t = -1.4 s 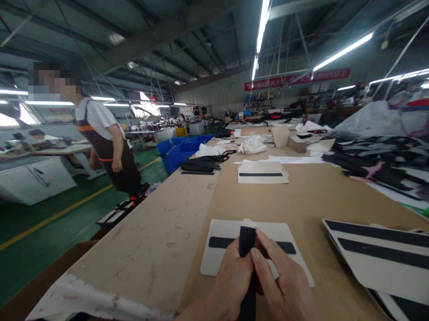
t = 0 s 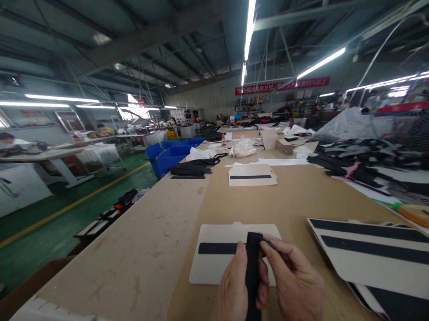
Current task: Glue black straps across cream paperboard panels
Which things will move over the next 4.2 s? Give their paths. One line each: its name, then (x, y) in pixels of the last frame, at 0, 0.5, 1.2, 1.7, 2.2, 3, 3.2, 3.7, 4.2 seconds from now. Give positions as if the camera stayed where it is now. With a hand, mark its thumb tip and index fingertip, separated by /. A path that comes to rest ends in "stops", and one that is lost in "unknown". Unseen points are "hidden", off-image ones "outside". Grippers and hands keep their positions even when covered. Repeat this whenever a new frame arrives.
black strap: (255, 276) (261, 279) (285, 224) (241, 239) (235, 238) (238, 225) (241, 227) (239, 230) (238, 230)
black strap: (252, 285) (248, 278) (151, 272) (170, 267) (170, 267) (169, 261) stops
left hand: (239, 239)/(268, 280) (258, 262)/(267, 273) (189, 262)/(204, 256) (202, 255)/(208, 249) (202, 257)/(209, 249) (195, 260)/(207, 251) (195, 260)/(207, 251) (193, 259)/(207, 249) (196, 253)/(209, 236)
right hand: (265, 243)/(263, 241) (274, 257)/(271, 246) (255, 209)/(259, 212) (212, 229)/(211, 230) (212, 231)/(210, 231) (244, 231)/(240, 228) (268, 226)/(269, 227) (272, 227)/(273, 229) (272, 228)/(270, 226)

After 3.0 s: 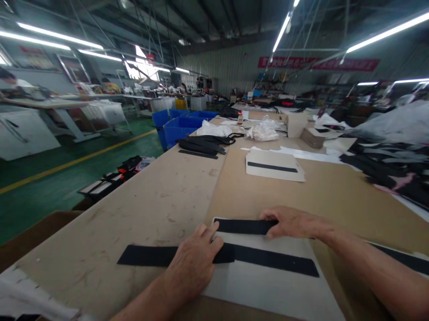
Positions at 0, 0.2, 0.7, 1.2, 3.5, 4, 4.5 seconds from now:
black strap: (173, 256) (173, 255) (172, 253) (172, 254) hidden (323, 277) (339, 310)
cream panel with black backing: (265, 267) (265, 267) (265, 267) (265, 267) outside outside outside
left hand: (205, 261)/(218, 249) (204, 260)/(218, 249) (202, 257)/(218, 245) (206, 251)/(222, 232) unknown
right hand: (270, 238)/(262, 231) (300, 237)/(298, 236) (300, 236)/(301, 238) (300, 237)/(297, 234) unknown

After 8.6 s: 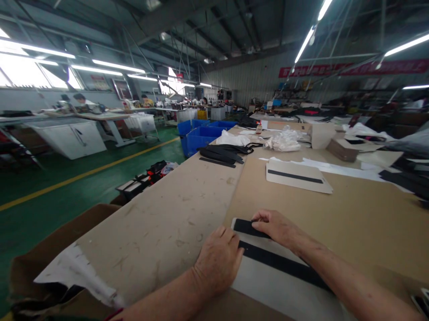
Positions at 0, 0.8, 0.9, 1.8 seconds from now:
right hand: (255, 226)/(253, 227) (257, 229)/(253, 223) (283, 240)/(274, 232) (323, 249)/(326, 251)

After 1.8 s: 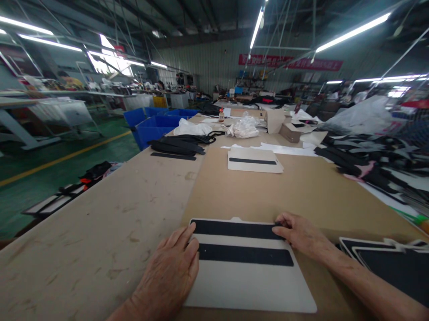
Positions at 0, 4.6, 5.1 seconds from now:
black strap: (236, 229) (388, 249) (388, 249)
bunch of black straps: hidden outside (248, 231)
right hand: (276, 229)/(278, 230) outside unknown

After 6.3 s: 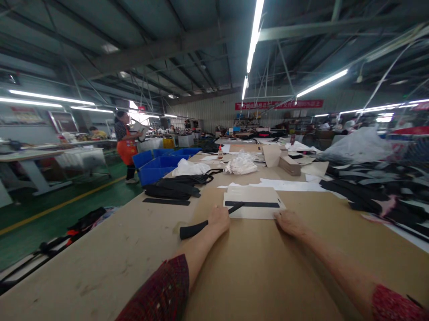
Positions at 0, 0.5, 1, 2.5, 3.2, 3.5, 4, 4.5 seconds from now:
cream panel with black stripe: (253, 202) outside outside stops
bunch of black straps: (209, 223) outside hidden hidden hidden hidden hidden outside
left hand: (232, 217)/(228, 215) outside unknown
right hand: (275, 216)/(277, 220) outside unknown

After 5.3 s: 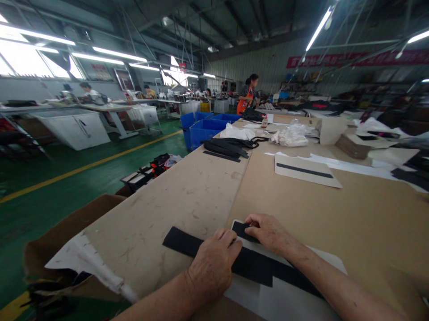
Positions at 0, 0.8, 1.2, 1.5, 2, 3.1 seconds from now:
bunch of black straps: (218, 256) (209, 250) (206, 248) (205, 247) (205, 247) (222, 234)
left hand: (232, 262)/(243, 248) (223, 259)/(241, 243) (221, 257)/(239, 241) (221, 257)/(239, 241) (220, 256)/(240, 241) (251, 246)/(267, 234)
right hand: (248, 232)/(244, 231) (308, 258)/(293, 246) (337, 264)/(332, 261) (339, 264)/(335, 258) (338, 263)/(332, 256) (304, 264)/(282, 237)

